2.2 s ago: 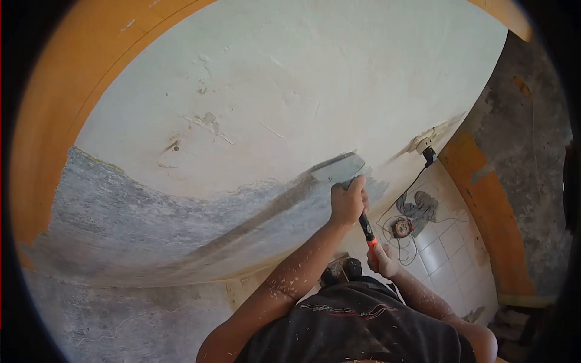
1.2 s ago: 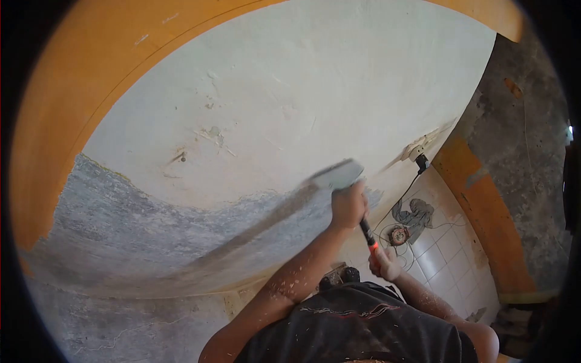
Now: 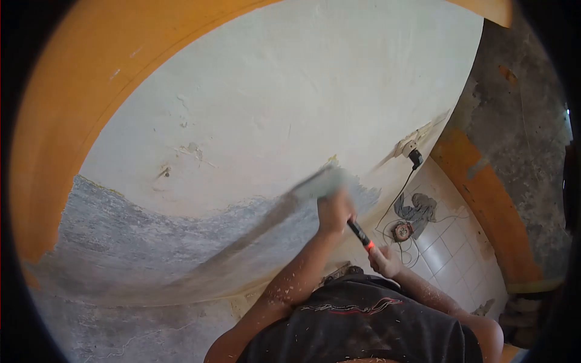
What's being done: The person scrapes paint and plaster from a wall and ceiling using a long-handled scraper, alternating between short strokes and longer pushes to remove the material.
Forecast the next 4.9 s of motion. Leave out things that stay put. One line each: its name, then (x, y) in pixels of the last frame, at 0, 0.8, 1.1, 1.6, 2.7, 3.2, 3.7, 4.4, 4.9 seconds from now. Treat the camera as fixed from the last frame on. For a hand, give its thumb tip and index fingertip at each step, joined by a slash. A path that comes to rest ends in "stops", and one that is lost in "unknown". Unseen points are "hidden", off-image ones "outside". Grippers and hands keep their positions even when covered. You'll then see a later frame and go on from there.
long-handled scraper with black and orange handle: (345, 217) (348, 220) (349, 212) (346, 214) (350, 206) (350, 215) (350, 213) (349, 220) (345, 205)
left hand: (345, 186)/(343, 201) (345, 192)/(343, 206) (348, 183)/(346, 199) (343, 185)/(341, 202) (351, 174)/(348, 190) (348, 185)/(345, 200) (349, 181)/(347, 196) (345, 191)/(344, 204) (343, 173)/(340, 192)

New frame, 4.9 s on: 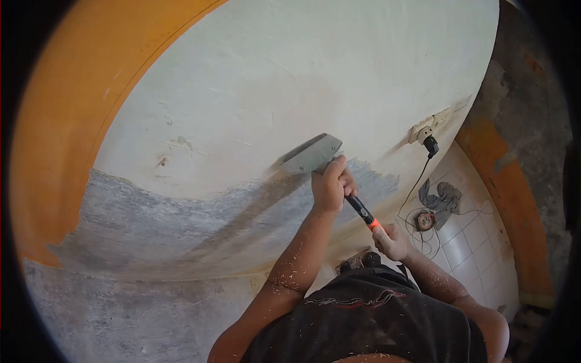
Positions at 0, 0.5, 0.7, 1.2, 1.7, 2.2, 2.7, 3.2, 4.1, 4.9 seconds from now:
long-handled scraper with black and orange handle: (346, 191) (356, 212) (351, 214) (350, 211) (350, 206) (355, 213) (349, 206) (346, 217) (334, 210) (339, 215)
left hand: (341, 159)/(337, 179) (351, 205)/(347, 196) (353, 198)/(354, 204) (344, 176)/(343, 195) (345, 170)/(342, 193) (351, 179)/(348, 199) (342, 174)/(343, 193) (342, 185)/(341, 204) (328, 178)/(331, 196) (334, 185)/(333, 202)
right hand: (374, 230)/(379, 247) (380, 245)/(381, 240) (379, 251)/(376, 256) (369, 241)/(366, 255) (367, 236)/(366, 254) (370, 240)/(369, 258) (365, 238)/(363, 258) (363, 243)/(363, 262) (350, 239)/(349, 260) (353, 245)/(354, 262)

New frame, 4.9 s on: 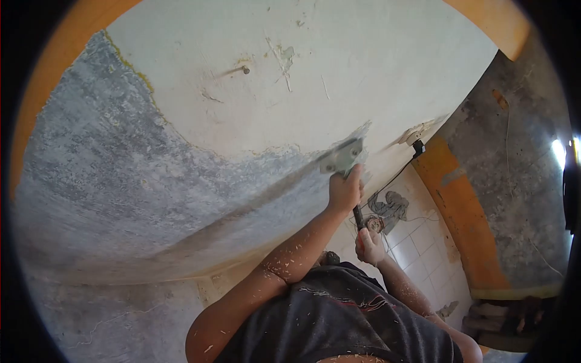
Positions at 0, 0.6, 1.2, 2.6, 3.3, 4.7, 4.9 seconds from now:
long-handled scraper with black and orange handle: (354, 198) (355, 197) (345, 205) (342, 209) (375, 194) (303, 209) (304, 218)
left hand: (360, 166)/(356, 183) (362, 165)/(356, 183) (353, 170)/(348, 187) (348, 171)/(346, 188) (370, 213)/(355, 182) (311, 252)/(315, 263) (317, 258)/(318, 269)
right hand: (364, 228)/(361, 247) (364, 228)/(360, 247) (355, 235)/(352, 252) (352, 237)/(351, 254) (362, 209)/(361, 222) (295, 157)/(306, 180) (288, 170)/(304, 188)

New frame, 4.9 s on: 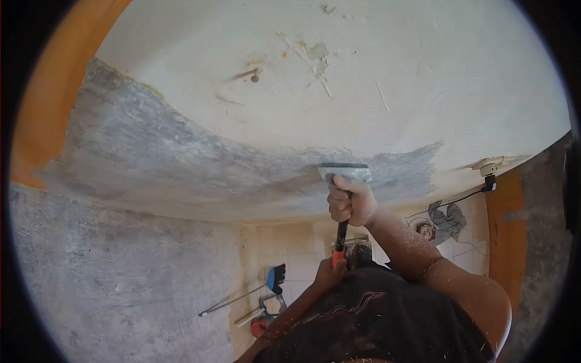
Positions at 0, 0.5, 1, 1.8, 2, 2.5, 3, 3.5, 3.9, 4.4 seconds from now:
long-handled scraper with black and orange handle: (343, 218) (341, 213) (339, 222) (345, 217) (347, 224) (350, 217) (357, 222) (353, 216) (350, 215) (355, 221)
left hand: (344, 258)/(342, 268) (340, 258)/(337, 268) (342, 267)/(339, 276) (351, 266)/(348, 280) (353, 267)/(349, 278) (357, 267)/(355, 279) (363, 267)/(360, 278) (361, 261)/(359, 274) (358, 261)/(357, 275) (362, 261)/(360, 272)
right hand: (337, 169)/(348, 193) (343, 164)/(352, 193) (334, 169)/(344, 196) (336, 169)/(353, 193) (337, 177)/(352, 199) (338, 170)/(358, 191) (347, 175)/(364, 195) (339, 170)/(359, 190) (335, 174)/(356, 191) (344, 179)/(361, 198)

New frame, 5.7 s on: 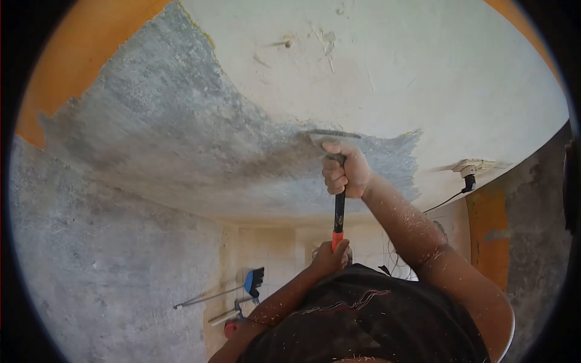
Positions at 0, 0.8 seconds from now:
left hand: (348, 240)/(345, 256) (335, 243)/(331, 258)
right hand: (328, 142)/(345, 163) (324, 151)/(335, 173)

